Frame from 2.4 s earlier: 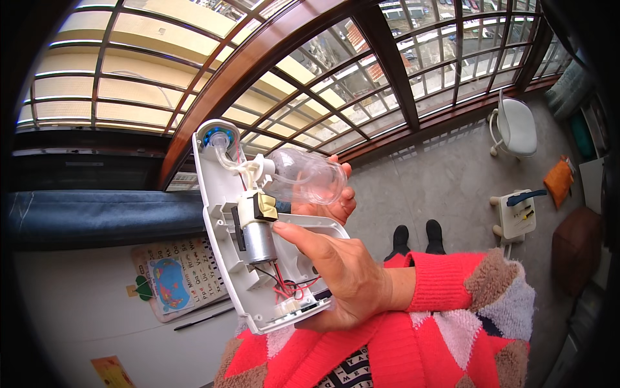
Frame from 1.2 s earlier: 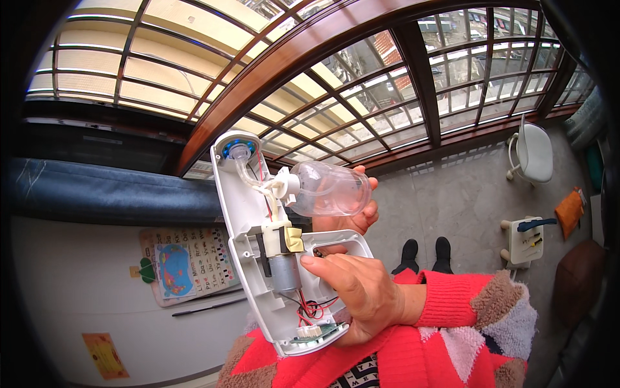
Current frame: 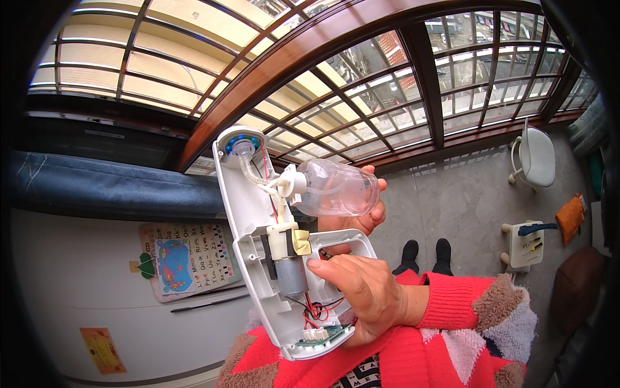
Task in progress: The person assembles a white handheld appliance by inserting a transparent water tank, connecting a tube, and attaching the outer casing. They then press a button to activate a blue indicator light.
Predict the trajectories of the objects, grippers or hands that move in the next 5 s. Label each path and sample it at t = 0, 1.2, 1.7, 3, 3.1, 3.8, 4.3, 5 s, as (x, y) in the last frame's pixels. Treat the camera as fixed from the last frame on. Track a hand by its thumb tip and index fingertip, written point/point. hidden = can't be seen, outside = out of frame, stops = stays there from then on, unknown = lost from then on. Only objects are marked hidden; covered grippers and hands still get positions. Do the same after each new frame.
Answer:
white handheld sprayer body with exposed motor and battery: (289, 250) (293, 241) (310, 240) (435, 360) (439, 369) (527, 381) hidden hidden
transparent plastic water tank: (336, 189) (339, 182) (349, 181) (474, 327) (478, 336) (542, 357) (576, 319) (546, 348)
left hand: (328, 174)/(371, 168) (331, 170)/(368, 161) (336, 170)/(368, 166) (475, 318)/(480, 333) (480, 329)/(484, 343) (547, 349)/(547, 356) (579, 312)/(581, 317) (549, 339)/(559, 328)
right hand: (314, 331)/(315, 255) (315, 315)/(318, 248) (334, 313)/(334, 250) outside/(448, 379) outside unknown

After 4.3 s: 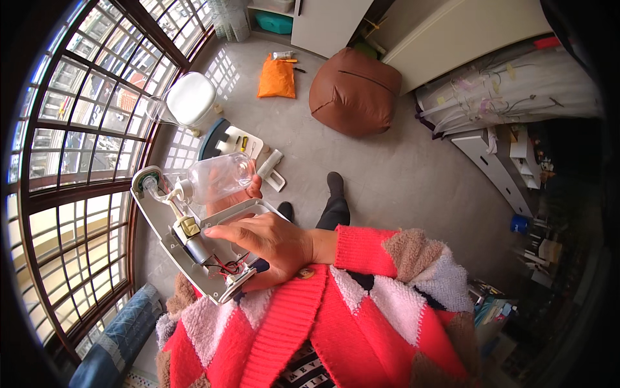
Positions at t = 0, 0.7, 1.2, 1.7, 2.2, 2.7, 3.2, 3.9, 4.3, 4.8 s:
white handheld sprayer body with exposed motor and battery: (199, 238) (264, 280) (286, 275) (312, 187) (314, 176) (341, 160) (349, 158) (340, 163) (333, 159) (341, 162)
transparent plastic water tank: (222, 177) (236, 234) (253, 246) (289, 188) (288, 183) (306, 170) (318, 163) (312, 163) (308, 153) (315, 156)
left hand: (212, 171)/(237, 159) (221, 230)/(226, 205) (249, 251)/(241, 231) (285, 193)/(275, 184) (287, 187)/(278, 180) (307, 177)/(295, 166) (321, 170)/(307, 160) (311, 170)/(301, 159) (310, 172)/(298, 160) (330, 181)/(317, 171)
right hand: (241, 291)/(212, 229) (328, 271)/(265, 262) (325, 237)/(274, 258) (326, 146)/(301, 176) (326, 150)/(311, 168) (353, 134)/(341, 148) (355, 131)/(350, 149) (341, 136)/(333, 149) (315, 144)/(294, 156) (322, 148)/(303, 158)

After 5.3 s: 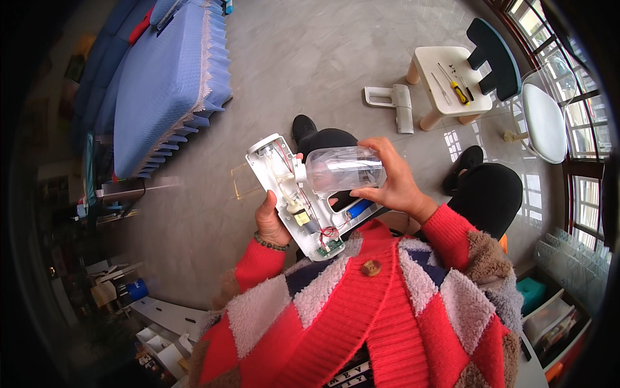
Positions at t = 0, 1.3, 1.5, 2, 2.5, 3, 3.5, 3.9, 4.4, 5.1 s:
transparent plastic water tank: (345, 170) (345, 168) (345, 161) (336, 153) (333, 151) (332, 148) (330, 146) (337, 146) (337, 140) (340, 135)
left hand: (267, 188)/(299, 156) (301, 188)/(291, 163) (300, 187)/(290, 163) (298, 180)/(284, 154) (296, 176)/(279, 154) (296, 172)/(282, 153) (293, 171)/(287, 155) (298, 168)/(296, 155) (292, 155)/(295, 144) (293, 147)/(300, 142)
right hand: (353, 193)/(361, 144) (356, 191)/(357, 133) (358, 186)/(358, 127) (353, 175)/(346, 118) (349, 171)/(341, 118) (348, 168)/(342, 117) (341, 146)/(341, 120) (348, 142)/(349, 128) (346, 133)/(353, 122) (348, 128)/(355, 125)

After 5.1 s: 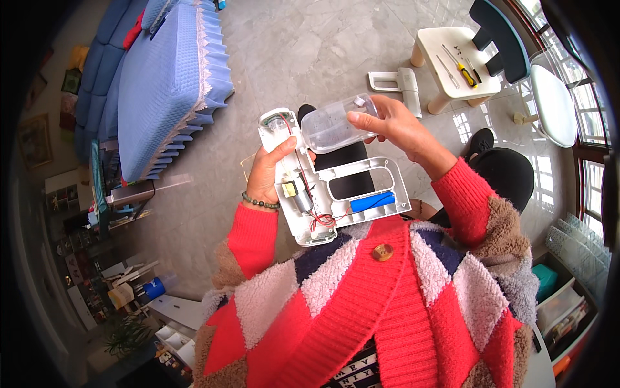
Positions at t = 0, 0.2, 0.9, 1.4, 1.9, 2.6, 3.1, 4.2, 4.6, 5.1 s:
white handheld sprayer body with exposed motor and battery: (312, 184) (312, 185) (318, 193) (318, 190) (319, 191) (321, 185) (366, 130) (373, 102) (365, 109) (343, 131)
transparent plastic water tank: (339, 124) (343, 129) (374, 165) (366, 155) (367, 156) (367, 149) (412, 91) (413, 77) (409, 94) (403, 132)
left hand: (291, 140)/(299, 134) (297, 147)/(300, 134) (324, 192)/(305, 148) (319, 182)/(306, 147) (319, 178)/(310, 144) (319, 164)/(313, 136) (364, 90)/(362, 77) (377, 70)/(374, 60) (378, 81)/(376, 66) (374, 110)/(377, 82)
right hand: (346, 117)/(356, 113) (354, 127)/(361, 111) (395, 188)/(390, 124) (382, 172)/(381, 123) (381, 161)/(379, 141) (391, 127)/(379, 126) (442, 74)/(422, 68) (440, 60)/(426, 66) (423, 85)/(411, 84) (411, 150)/(392, 128)

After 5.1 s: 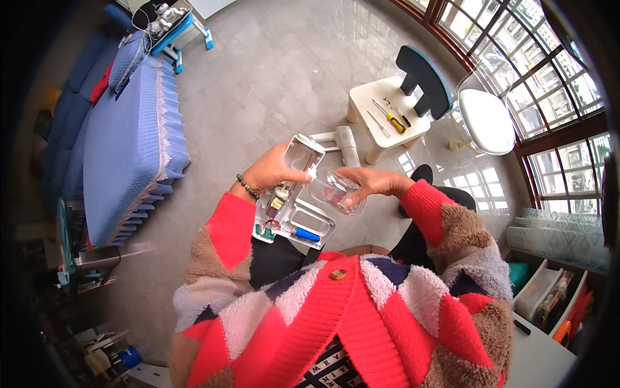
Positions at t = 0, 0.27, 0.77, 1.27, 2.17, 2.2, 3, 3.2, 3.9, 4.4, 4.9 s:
white handheld sprayer body with exposed motor and battery: (289, 199) (279, 213) (274, 237) (270, 240) (271, 240) (271, 240) (261, 229) (258, 220) (282, 152) (286, 139) (282, 139)
transparent plastic water tank: (339, 191) (338, 215) (333, 240) (328, 242) (331, 244) (331, 244) (333, 233) (336, 221) (351, 135) (351, 122) (348, 118)
left hand: (311, 178)/(313, 153) (308, 193)/(312, 162) (301, 225)/(306, 191) (294, 227)/(301, 195) (295, 228)/(302, 197) (295, 228)/(302, 197) (281, 211)/(284, 184) (272, 199)/(273, 171) (286, 138)/(279, 111) (289, 123)/(280, 103) (285, 120)/(277, 102)
right hand: (347, 205)/(331, 188) (352, 218)/(326, 205) (342, 241)/(310, 226) (341, 236)/(311, 230) (338, 240)/(311, 230) (338, 240)/(311, 230) (337, 252)/(319, 215) (341, 243)/(327, 204) (350, 157)/(350, 118) (352, 141)/(352, 109) (349, 138)/(352, 105)

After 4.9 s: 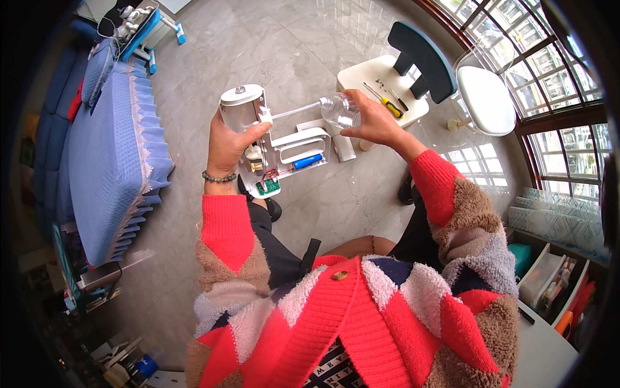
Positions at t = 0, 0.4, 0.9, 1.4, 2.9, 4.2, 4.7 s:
white handheld sprayer body with exposed motor and battery: (266, 145) (263, 141) (246, 134) (238, 132) (295, 146) (322, 161) (325, 165)
transparent plastic water tank: (340, 111) (337, 110) (372, 77) (376, 58) (363, 64) stops
left hand: (267, 124)/(255, 102) (260, 119)/(248, 98) (227, 108)/(216, 99) (215, 110)/(204, 105) (271, 116)/(274, 99) (330, 144)/(318, 122) (329, 143)/(316, 121)
right hand: (343, 132)/(344, 94) (335, 132)/(342, 94) (360, 86)/(378, 67) (362, 66)/(384, 50) (355, 108)/(344, 112) (334, 144)/(325, 128) (333, 142)/(325, 137)

